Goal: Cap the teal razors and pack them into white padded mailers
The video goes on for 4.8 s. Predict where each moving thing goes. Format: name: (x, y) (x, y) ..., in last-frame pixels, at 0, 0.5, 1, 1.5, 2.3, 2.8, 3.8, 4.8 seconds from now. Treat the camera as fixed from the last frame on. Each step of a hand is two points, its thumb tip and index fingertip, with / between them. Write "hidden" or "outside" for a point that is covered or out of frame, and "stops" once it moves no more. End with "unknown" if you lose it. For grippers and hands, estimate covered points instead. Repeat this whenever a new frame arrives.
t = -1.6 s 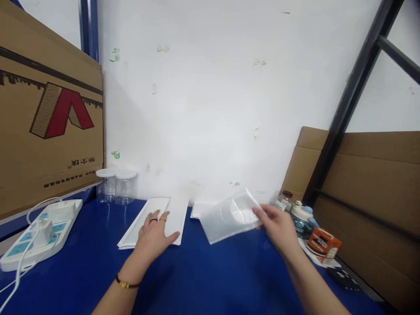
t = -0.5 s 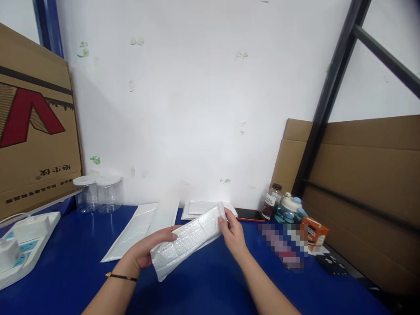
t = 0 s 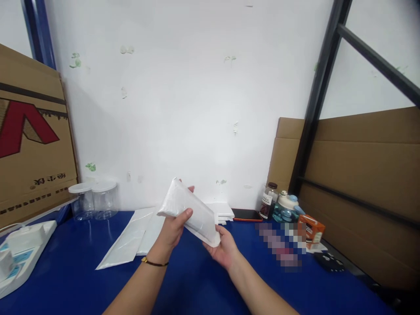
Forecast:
white padded mailer: (192, 213) (206, 202) (169, 216) (145, 210) (143, 236) stops
bunch of teal razors: hidden (217, 233) (214, 236) (205, 243) (207, 245) (207, 245) hidden hidden
left hand: (191, 209)/(186, 190) (209, 195)/(197, 175) (169, 203)/(157, 188) (137, 201)/(131, 185) (134, 238)/(141, 231) (151, 232)/(159, 221) (202, 230)/(201, 232) (204, 232)/(202, 236)
right hand: (213, 223)/(206, 223) (217, 222)/(217, 230) (231, 221)/(231, 231) (218, 227)/(220, 233) (222, 226)/(222, 236) (228, 241)/(225, 240) (217, 230)/(217, 233) (220, 237)/(223, 237)

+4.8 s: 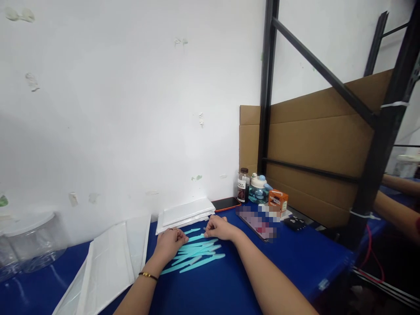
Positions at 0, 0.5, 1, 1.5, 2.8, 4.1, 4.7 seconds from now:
left hand: (187, 238)/(185, 243) (179, 236)/(179, 236) (183, 237)/(184, 243) (189, 247)/(186, 244) (175, 241)/(175, 233) (182, 255)/(179, 255) (178, 272)/(176, 268)
right hand: (204, 237)/(207, 236) (211, 237)/(212, 234) (210, 238)/(212, 236) (206, 249)/(210, 246) (212, 231)/(213, 228) (208, 253)/(211, 250) (195, 269)/(199, 262)

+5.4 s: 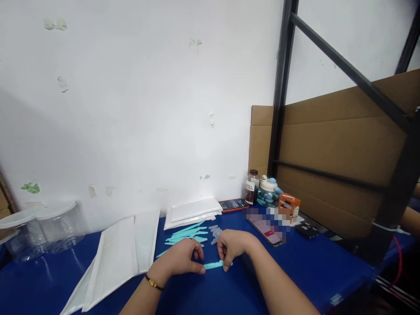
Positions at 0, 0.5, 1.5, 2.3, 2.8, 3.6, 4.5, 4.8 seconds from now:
teal razor: (211, 265) (195, 261) (194, 260) (195, 260) (192, 268) stops
left hand: (204, 271)/(202, 261) (184, 267)/(184, 263) (184, 266)/(183, 263) (186, 268)/(185, 266) (185, 247)/(187, 242) (189, 256)/(187, 256) stops
right hand: (226, 277)/(225, 265) (229, 250)/(229, 243) (212, 260)/(210, 258) (212, 260)/(208, 259) (229, 243)/(228, 243) (218, 242)/(217, 242) (211, 254)/(210, 254) (219, 249)/(217, 251)

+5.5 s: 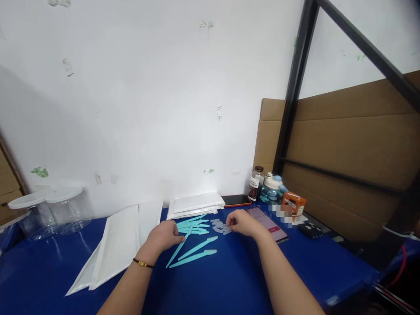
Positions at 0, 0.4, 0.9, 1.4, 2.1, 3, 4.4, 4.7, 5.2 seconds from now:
teal razor: (179, 248) (191, 245) (199, 244) (198, 243) (195, 249) stops
teal razor: hidden hidden hidden hidden (196, 231) (198, 239) (196, 246) stops
left hand: (183, 238)/(176, 237) (184, 243)/(184, 246) (192, 252)/(191, 248) (187, 246)/(193, 248) (189, 234)/(192, 231) (192, 237)/(191, 243) (192, 233)/(194, 231) (188, 230)/(191, 224) (189, 230)/(191, 230)
right hand: (233, 228)/(228, 226) (229, 235)/(225, 237) (212, 245)/(211, 246) (216, 239)/(212, 241) (228, 223)/(223, 224) (217, 238)/(211, 240) (218, 225)/(216, 226) (228, 227)/(224, 225) (225, 231)/(223, 230)

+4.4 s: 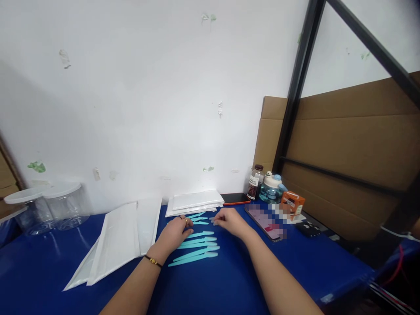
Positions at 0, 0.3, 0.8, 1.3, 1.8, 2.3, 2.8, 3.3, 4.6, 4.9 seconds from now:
teal razor: hidden hidden (195, 228) (197, 232) (195, 233) (195, 240) stops
teal razor: hidden hidden hidden hidden hidden hidden (193, 228) (194, 228) (194, 236) (194, 236)
left hand: (190, 230)/(192, 229) (186, 227)/(189, 221) (187, 228)/(189, 228) (189, 231)/(189, 233) (190, 233)/(190, 234) (186, 226)/(189, 220) (186, 225)/(187, 230) stops
right hand: (217, 223)/(214, 224) (226, 225)/(223, 223) (223, 229)/(221, 228) (217, 232)/(211, 231) (213, 234)/(210, 232) (224, 218)/(219, 218) (218, 224)/(216, 227) (216, 225)/(214, 229) (218, 224)/(215, 225) (214, 228)/(212, 228)

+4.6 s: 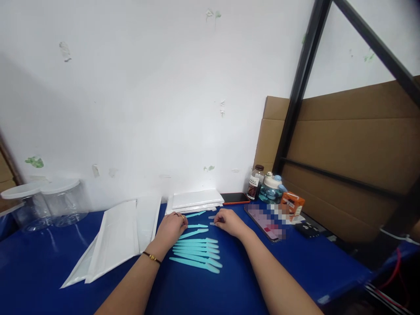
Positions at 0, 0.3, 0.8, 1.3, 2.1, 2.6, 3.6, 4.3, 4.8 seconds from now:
white padded mailer: (116, 237) (116, 237) (116, 237) (116, 237) (116, 237) (116, 237) (116, 237) (146, 245) (173, 278)
bunch of teal razors: hidden hidden hidden hidden hidden (206, 252) (226, 212) (220, 215) (214, 218)
teal razor: (195, 214) (195, 214) (195, 214) (197, 223) (199, 225) hidden hidden hidden hidden
left hand: (185, 225)/(186, 227) (185, 225)/(186, 227) (186, 223)/(189, 216) (184, 223)/(186, 226) (185, 225)/(188, 227) (197, 269)/(203, 230) (188, 224)/(165, 202) (134, 258)/(153, 226) (177, 284)/(195, 248)
right hand: (217, 223)/(214, 224) (214, 227)/(212, 227) (217, 218)/(212, 213) (217, 219)/(215, 221) (213, 223)/(211, 223) (214, 220)/(212, 219) (216, 206)/(212, 203) unknown

